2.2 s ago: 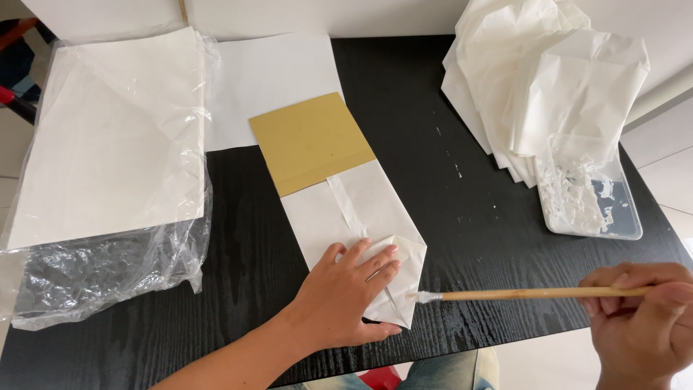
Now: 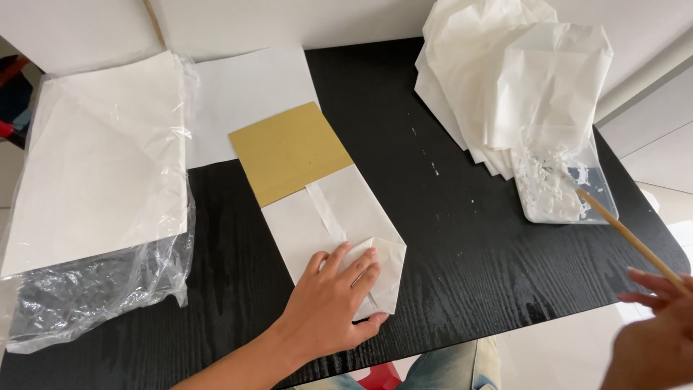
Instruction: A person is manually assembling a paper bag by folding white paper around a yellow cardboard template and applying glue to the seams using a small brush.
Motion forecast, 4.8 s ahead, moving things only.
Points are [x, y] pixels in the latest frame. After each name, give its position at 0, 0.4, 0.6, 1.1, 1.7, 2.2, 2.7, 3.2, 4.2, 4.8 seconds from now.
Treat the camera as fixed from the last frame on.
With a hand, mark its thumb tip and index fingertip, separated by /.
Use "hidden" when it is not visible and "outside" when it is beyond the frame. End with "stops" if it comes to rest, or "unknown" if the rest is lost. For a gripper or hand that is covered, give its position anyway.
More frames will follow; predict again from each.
wooden-handled glue brush: [626, 234] [598, 230] stops
white paper bag: [334, 233] [333, 236] [333, 234] [332, 228] [320, 235] [327, 266] [326, 269] [326, 266] [324, 273] [327, 274]
yellow cardboard template: [290, 154] [290, 154] [290, 154] [290, 153] [288, 153] [303, 168] stops
left hand: [385, 315]/[375, 267] [384, 324]/[370, 275] [376, 315]/[373, 268] [364, 290]/[356, 244] [346, 289]/[343, 237] [376, 376]/[350, 316] [304, 356]/[312, 318] [305, 348]/[312, 311] [298, 355]/[315, 312] [294, 370]/[316, 318]
right hand: outside/[669, 273] [610, 259]/[614, 246] [569, 265]/[637, 248] unknown

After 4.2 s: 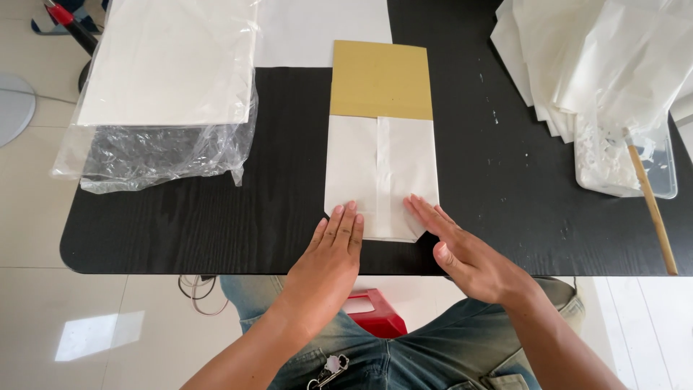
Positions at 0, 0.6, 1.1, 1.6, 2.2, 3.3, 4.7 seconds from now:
white paper bag: [382, 178] [384, 179] [384, 177] [382, 177] [385, 186] [393, 188] [408, 237]
yellow cardboard template: [381, 80] [381, 80] [381, 80] [381, 80] [382, 86] [406, 71] [395, 149]
left hand: [335, 255]/[360, 219] [330, 266]/[361, 223] [369, 287]/[359, 222] [373, 277]/[360, 221] [397, 235]/[378, 201] [425, 237]/[400, 176] [394, 206]/[377, 162]
right hand: [434, 248]/[409, 201] [431, 249]/[410, 202] [433, 243]/[410, 198] [441, 226]/[419, 192] [410, 77]/[427, 58] [433, 51]/[458, 29] [431, 182]/[430, 173]

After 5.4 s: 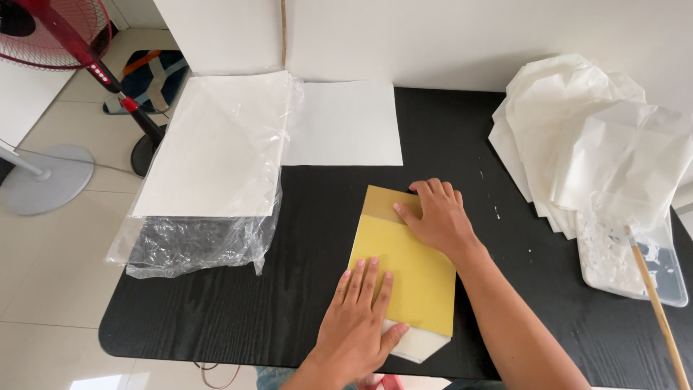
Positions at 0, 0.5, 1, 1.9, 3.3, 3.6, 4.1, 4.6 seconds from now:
white paper bag: [417, 342] [411, 364] [330, 300] [372, 302] [370, 202] [361, 196] [355, 176] [354, 191]
yellow cardboard template: [405, 258] [403, 274] [409, 263] [412, 243] [407, 170] [407, 158] [416, 139] [411, 141]
left hand: [409, 323]/[392, 273] [439, 305]/[396, 251] [417, 303]/[380, 254] [378, 309]/[376, 311] [372, 197]/[366, 223] [366, 194]/[366, 211] [368, 193]/[371, 166] [358, 184]/[361, 183]
right hand: [399, 204]/[412, 190] [413, 196]/[434, 220] [423, 186]/[445, 219] [438, 164]/[460, 196] [444, 113]/[456, 146] [462, 97]/[466, 135] [490, 84]/[489, 126] [491, 76]/[495, 120]

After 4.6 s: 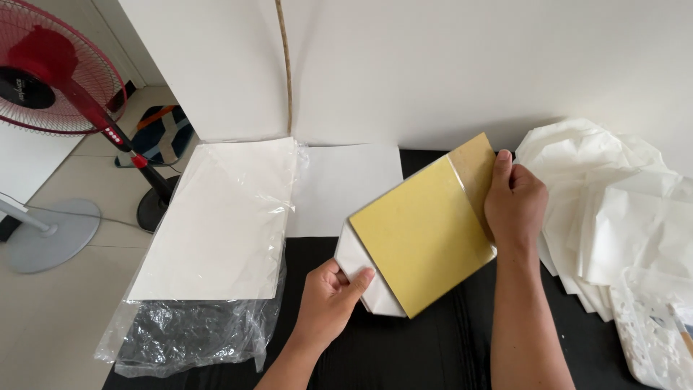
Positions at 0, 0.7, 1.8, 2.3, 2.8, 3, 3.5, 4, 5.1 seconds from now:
white paper bag: [366, 276] [372, 263] [380, 265] [385, 320] [379, 289] [380, 294] [381, 294] [381, 285] [377, 282]
yellow cardboard template: [427, 225] [440, 217] [457, 214] [432, 243] [389, 198] [378, 206] [356, 200] [416, 202] [428, 217]
left hand: [371, 270]/[374, 266] [383, 286]/[387, 266] [392, 295]/[374, 316] [378, 280]/[393, 285] [345, 260]/[368, 248] [349, 261]/[356, 245] [331, 250]/[315, 217] [370, 273]/[373, 265] [394, 309]/[363, 331]
right hand: [506, 154]/[516, 199] [529, 151]/[531, 199] [555, 145]/[563, 197] [497, 152]/[509, 192] [437, 193]/[418, 201] [408, 219]/[391, 208] [390, 188]/[389, 170] [471, 164]/[475, 164] [500, 162]/[520, 201]

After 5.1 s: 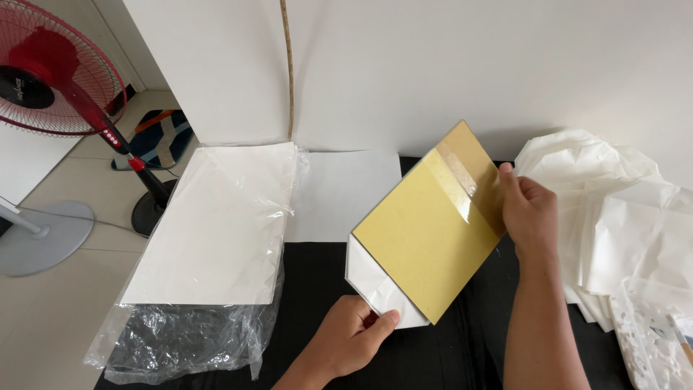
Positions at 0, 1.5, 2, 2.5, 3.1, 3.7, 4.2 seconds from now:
white paper bag: [379, 287] [392, 309] [389, 362] [388, 360] [385, 357] [383, 346] [372, 295]
yellow cardboard template: [431, 222] [433, 252] [408, 291] [408, 290] [406, 289] [407, 281] [421, 243]
left hand: [396, 315]/[364, 336] [404, 311]/[401, 332] [404, 366]/outside [400, 367]/outside [397, 364]/outside [392, 355]/[377, 381] [361, 275]/[348, 299]
right hand: [503, 167]/[524, 207] [480, 172]/[495, 213] [426, 199]/[445, 233] [427, 200]/[442, 237] [427, 200]/[441, 236] [439, 193]/[444, 232] [502, 176]/[500, 219]

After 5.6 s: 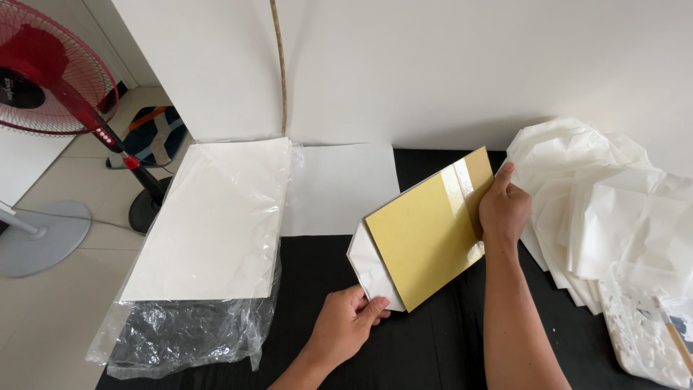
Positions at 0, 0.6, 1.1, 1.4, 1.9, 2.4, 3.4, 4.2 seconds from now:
white paper bag: [371, 271] [361, 278] [352, 280] [358, 281] [365, 278] [365, 277] [356, 275] [358, 305]
yellow cardboard template: [429, 227] [417, 237] [412, 253] [413, 250] [405, 240] [407, 239] [409, 231] [412, 239]
left hand: [387, 299]/[385, 304] [362, 279]/[356, 298] [345, 276]/[339, 296] [355, 278]/[344, 298] [362, 277]/[343, 299] [358, 278]/[344, 299] [349, 281]/[351, 278] [337, 316]/[346, 320]
right hand: [510, 163]/[506, 207] [484, 167]/[484, 210] [446, 194]/[445, 206] [456, 182]/[463, 216] [425, 167]/[429, 201] [430, 163]/[430, 197] [435, 161]/[434, 196] [432, 166]/[436, 202]

